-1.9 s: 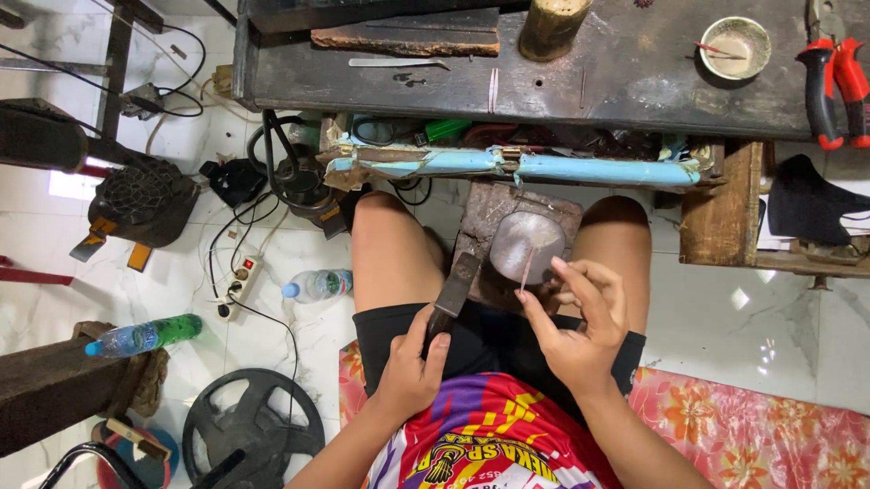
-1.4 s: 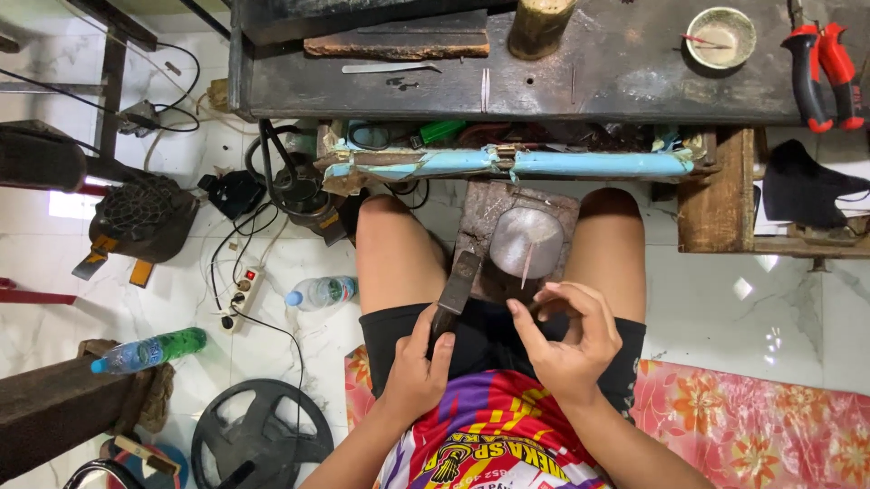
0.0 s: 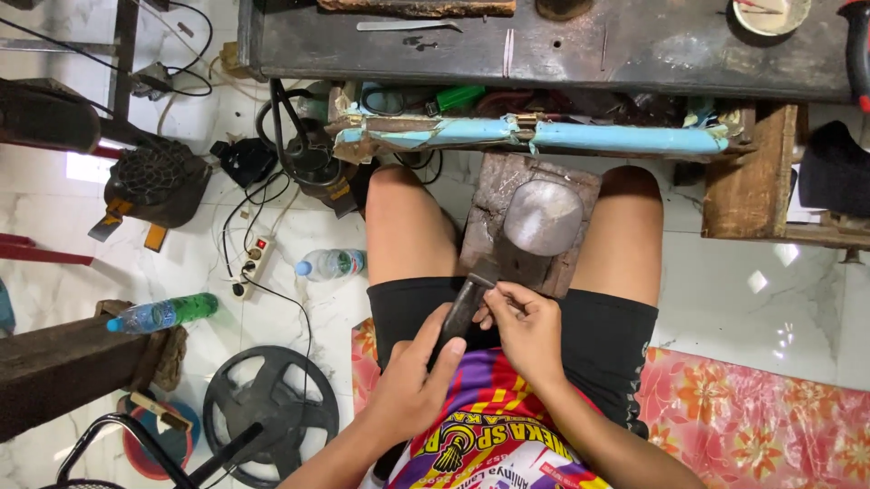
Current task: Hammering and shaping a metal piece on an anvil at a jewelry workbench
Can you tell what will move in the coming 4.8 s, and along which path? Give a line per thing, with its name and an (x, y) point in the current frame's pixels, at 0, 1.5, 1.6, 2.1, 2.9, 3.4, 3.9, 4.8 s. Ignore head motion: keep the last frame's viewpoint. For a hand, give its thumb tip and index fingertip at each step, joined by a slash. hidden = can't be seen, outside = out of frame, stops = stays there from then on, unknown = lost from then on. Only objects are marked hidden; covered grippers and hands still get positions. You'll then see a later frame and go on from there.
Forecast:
small steel hammer with dark handle: (461, 310) (459, 310) (459, 299) (453, 288) stops
thin copper-colored metal strip: hidden (487, 282) (486, 273) (491, 267) (549, 240) (546, 243) stops
left hand: (458, 341)/(466, 306) (458, 340)/(461, 302) (458, 332)/(465, 299) (452, 324)/(455, 289) stops
right hand: (488, 289)/(479, 304) (489, 280)/(473, 289) (486, 280)/(472, 289) (490, 285)/(480, 293) (559, 273)/(535, 272) (558, 266)/(526, 272) (548, 270)/(530, 275) (581, 258)/(574, 260)

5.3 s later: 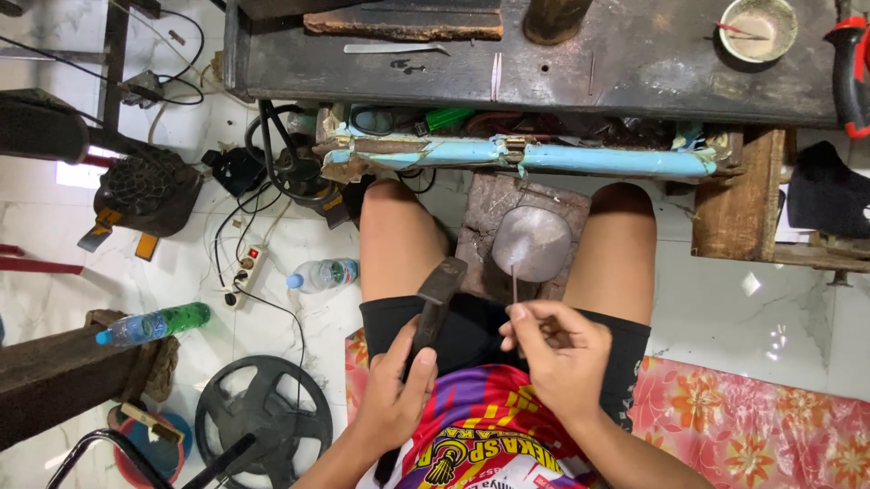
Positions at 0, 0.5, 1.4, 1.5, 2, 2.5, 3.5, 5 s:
small steel hammer with dark handle: (434, 311) (454, 320) (453, 299) (449, 297) (450, 305) (450, 303) (447, 319) (451, 319)
thin copper-colored metal strip: (515, 285) (480, 298) (507, 304) (524, 288) (532, 271) (532, 267) (457, 298) (480, 291)
left hand: (430, 350)/(439, 314) (450, 362)/(460, 325) (447, 338)/(449, 302) (447, 339)/(445, 303) (445, 340)/(444, 305) (447, 341)/(446, 306) (441, 362)/(446, 325) (447, 355)/(460, 321)
right hand: (515, 308)/(509, 319) (481, 303)/(471, 324) (508, 328)/(504, 333) (520, 315)/(516, 320) (537, 306)/(536, 299) (536, 286)/(554, 256) (472, 312)/(465, 314) (475, 308)/(465, 328)

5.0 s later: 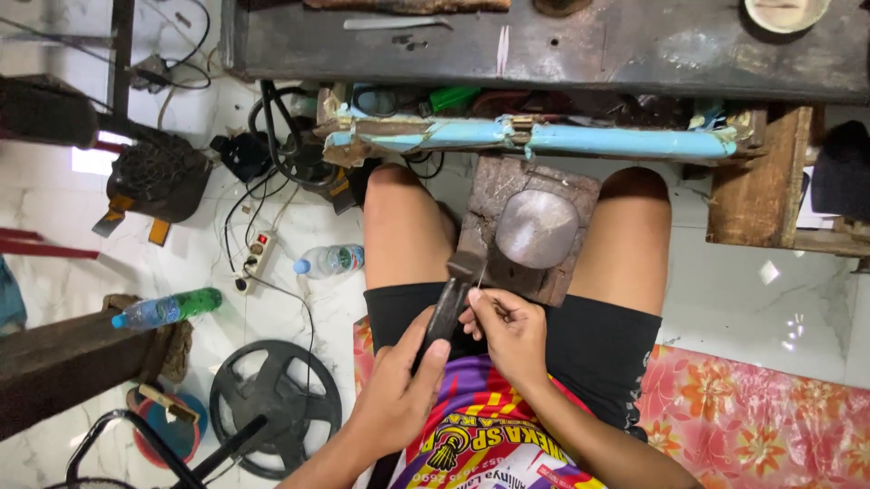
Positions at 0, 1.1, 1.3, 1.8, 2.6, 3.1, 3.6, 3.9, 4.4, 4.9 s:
thin copper-colored metal strip: (481, 274) (531, 263) (483, 273) (484, 271) (516, 280) (540, 252) (540, 249) stops
left hand: (445, 339)/(460, 306) (444, 329)/(449, 294) (437, 341)/(446, 302) (447, 342)/(456, 301) (447, 323)/(451, 295) stops
right hand: (476, 292)/(466, 312) (530, 289)/(516, 302) (485, 297)/(476, 314) (481, 287)/(470, 305) (514, 308)/(507, 315) (535, 289)/(536, 287) (534, 278)/(554, 272) (538, 272)/(555, 273) (531, 275)/(552, 273) (535, 276)/(546, 274)

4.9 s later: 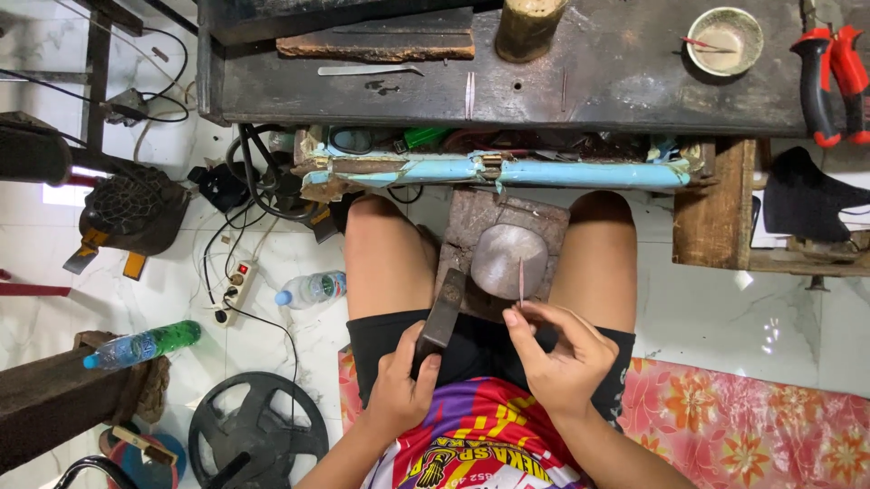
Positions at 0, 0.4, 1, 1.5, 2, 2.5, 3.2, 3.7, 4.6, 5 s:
small steel hammer with dark handle: (439, 326) (409, 343) (443, 341) (443, 337) (447, 339) (430, 323) stops
thin copper-colored metal strip: (521, 281) (488, 322) (465, 318) (467, 316) (468, 319) (502, 316) (516, 287) stops
left hand: (434, 358)/(432, 328) (410, 384)/(423, 348) (439, 376)/(454, 344) (440, 376)/(451, 341) (440, 378)/(450, 343) (424, 351)/(426, 327) stops
right hand: (513, 310)/(523, 308) (489, 338)/(484, 352) (466, 329)/(458, 348) (467, 328)/(460, 350) (469, 329)/(461, 351) (498, 337)/(503, 348) (506, 320)/(519, 317) (519, 319)/(505, 320) (500, 336)/(505, 327) (502, 343)/(505, 335)

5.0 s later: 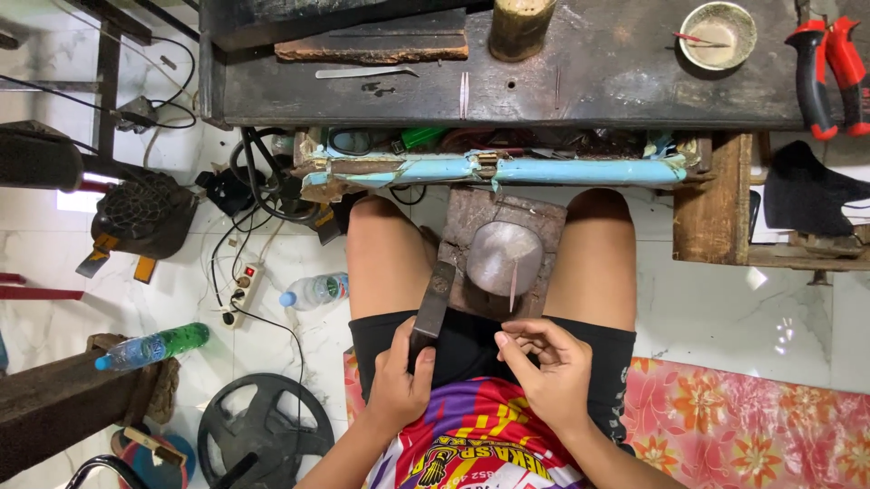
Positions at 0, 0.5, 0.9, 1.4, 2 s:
thin copper-colored metal strip: (513, 287) (513, 287) (513, 287) (514, 305) hidden
left hand: (427, 350)/(427, 322) (432, 354)/(429, 326) (440, 362)/(437, 336) (434, 362)/(437, 341) (433, 359)/(437, 342)
right hand: (500, 337)/(503, 330) (507, 348)/(509, 344) (523, 340)/(532, 333) (520, 310)/(512, 305) (522, 294)/(508, 296)

